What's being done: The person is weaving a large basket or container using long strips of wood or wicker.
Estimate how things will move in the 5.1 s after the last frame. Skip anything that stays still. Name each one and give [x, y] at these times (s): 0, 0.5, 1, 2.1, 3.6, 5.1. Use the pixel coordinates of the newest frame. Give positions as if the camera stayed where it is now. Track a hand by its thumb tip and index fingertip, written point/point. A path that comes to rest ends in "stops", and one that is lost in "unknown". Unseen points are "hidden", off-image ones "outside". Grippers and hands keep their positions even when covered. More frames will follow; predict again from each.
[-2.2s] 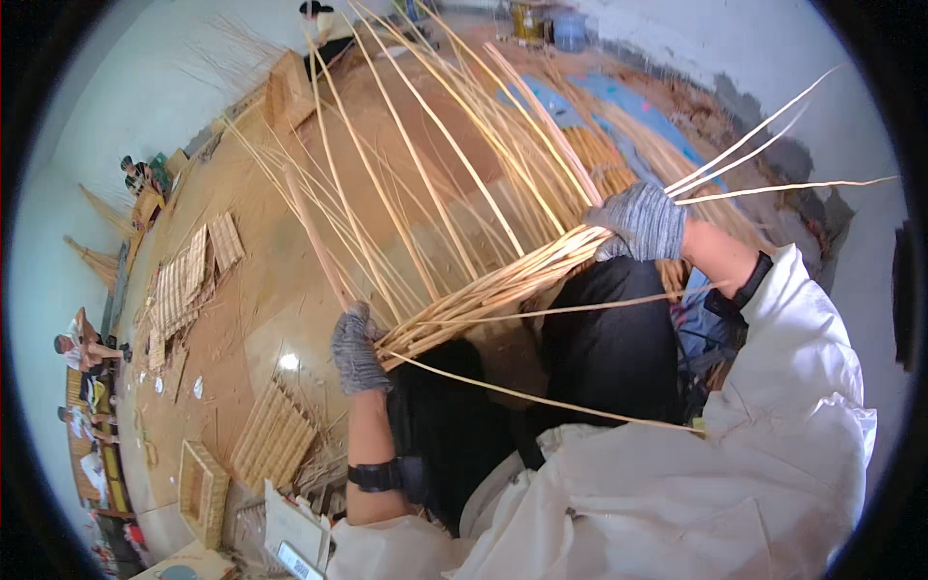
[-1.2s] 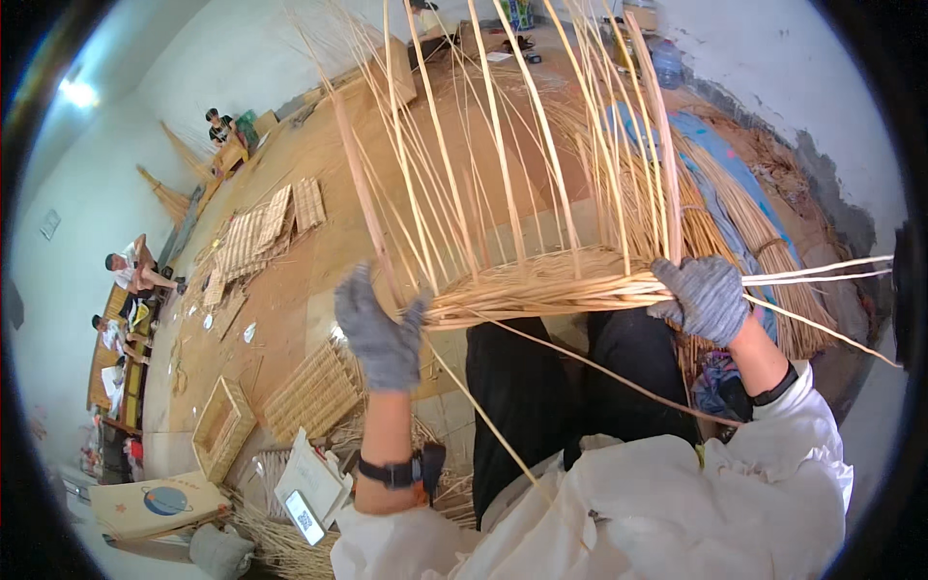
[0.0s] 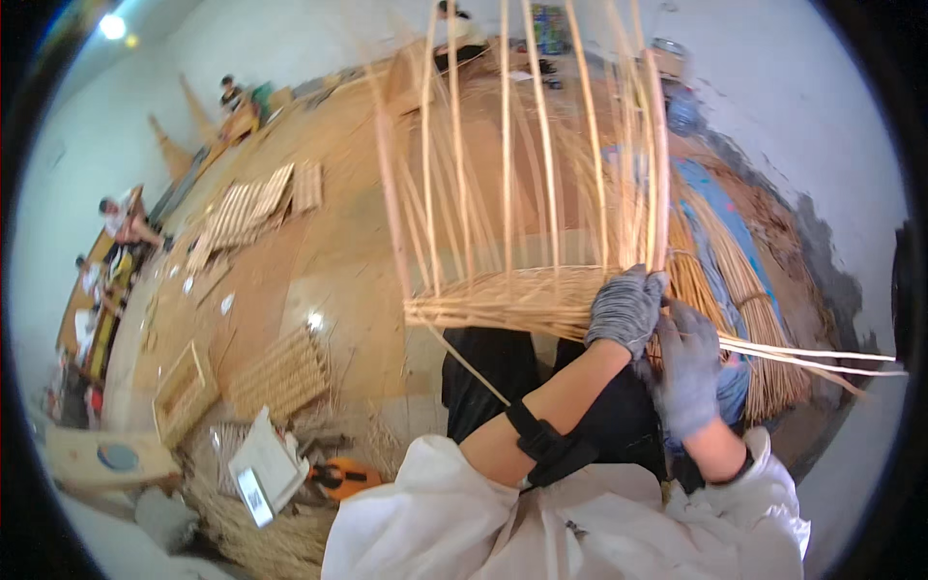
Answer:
partly woven wicker basket: [522, 297] [562, 310] [528, 379] [500, 383] [512, 378] [522, 377]
left hand: [659, 274]/[641, 287] [528, 382]/[547, 386] [451, 405]/[476, 421] [466, 425]/[498, 391] [476, 429]/[496, 409] [494, 414]/[486, 413]
right hand: [648, 359]/[659, 336] [657, 341]/[666, 321] [621, 404]/[627, 383] [535, 488]/[517, 508] [526, 445]/[512, 434] [505, 377]/[528, 379]

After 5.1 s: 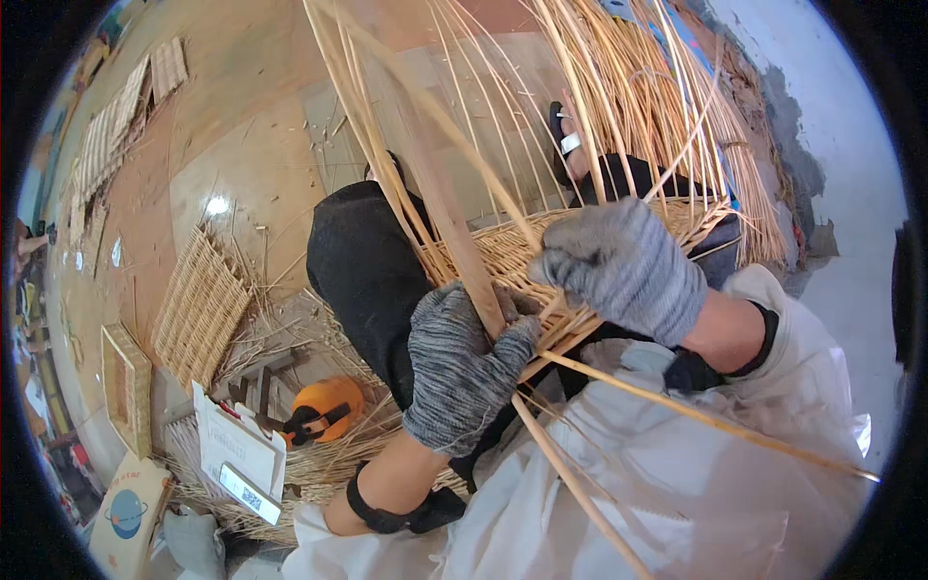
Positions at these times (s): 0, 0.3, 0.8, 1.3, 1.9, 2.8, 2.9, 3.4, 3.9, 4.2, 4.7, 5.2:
partly woven wicker basket: [558, 254] [552, 253] [559, 253] [556, 258] [558, 251] [566, 257] [558, 257] [522, 270] [566, 278] [574, 259] [567, 237] [585, 233]
left hand: [529, 326]/[512, 323] [530, 330]/[509, 317] [529, 327]/[507, 331] [513, 418]/[528, 341] [541, 373]/[496, 333] [523, 336]/[477, 340] [515, 339]/[470, 337] [509, 334]/[468, 336] [452, 378]/[443, 358] [352, 306]/[387, 303] [481, 342]/[416, 322] [507, 281]/[483, 235]
right hand: [547, 267]/[569, 256] [575, 306]/[578, 286] [583, 325]/[585, 294] [597, 343]/[586, 316] [615, 326]/[607, 267] [605, 254]/[593, 222] [587, 276]/[579, 259] [587, 266]/[588, 253] [592, 357]/[590, 335] [562, 340]/[559, 311] [590, 336]/[583, 290] [648, 251]/[644, 246]

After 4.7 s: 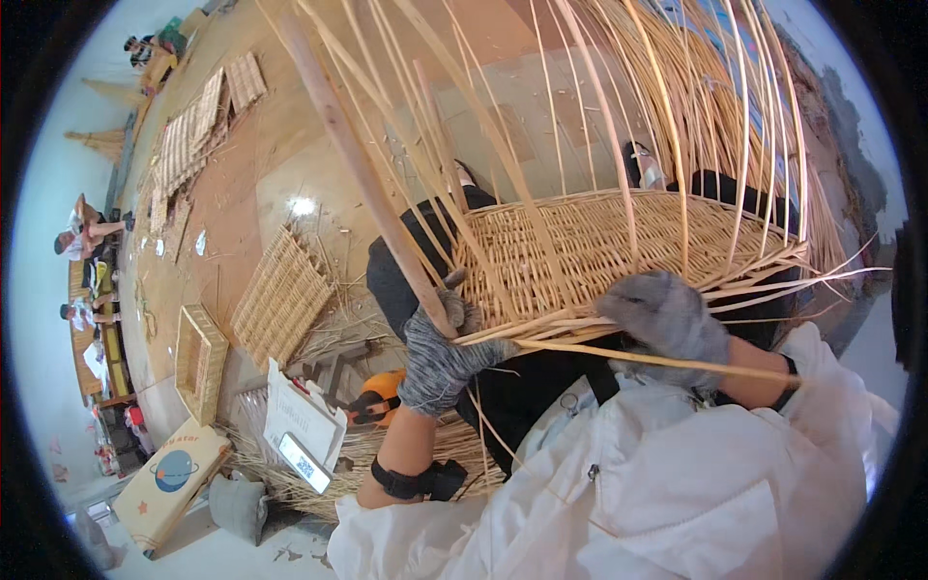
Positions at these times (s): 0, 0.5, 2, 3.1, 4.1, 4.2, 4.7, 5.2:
partly woven wicker basket: [602, 254] [622, 250] [642, 245] [600, 239] [567, 238] [578, 241] [631, 232] [631, 227]
left hand: [516, 343]/[465, 321] [529, 291]/[513, 251] [566, 292]/[510, 228] [579, 278]/[591, 233] [484, 184]/[455, 143] [488, 193]/[455, 149] [586, 290]/[583, 221] [617, 302]/[601, 229]
right hand: [619, 349]/[616, 304] [682, 270]/[681, 265] [742, 241]/[745, 196] [562, 108]/[556, 126] [502, 147]/[486, 122] [503, 161]/[494, 140] [729, 251]/[693, 267] [599, 96]/[582, 71]

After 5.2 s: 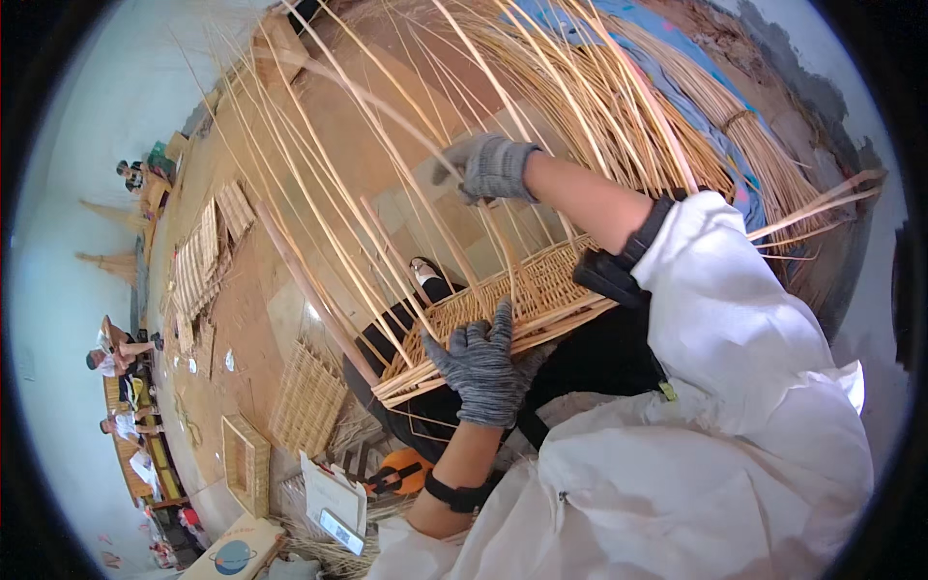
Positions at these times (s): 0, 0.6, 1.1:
left hand: [542, 355]/[504, 303] [535, 336]/[516, 311] [533, 336]/[510, 308]
right hand: [462, 198]/[448, 179] [655, 321]/[644, 307] [579, 318]/[565, 287]

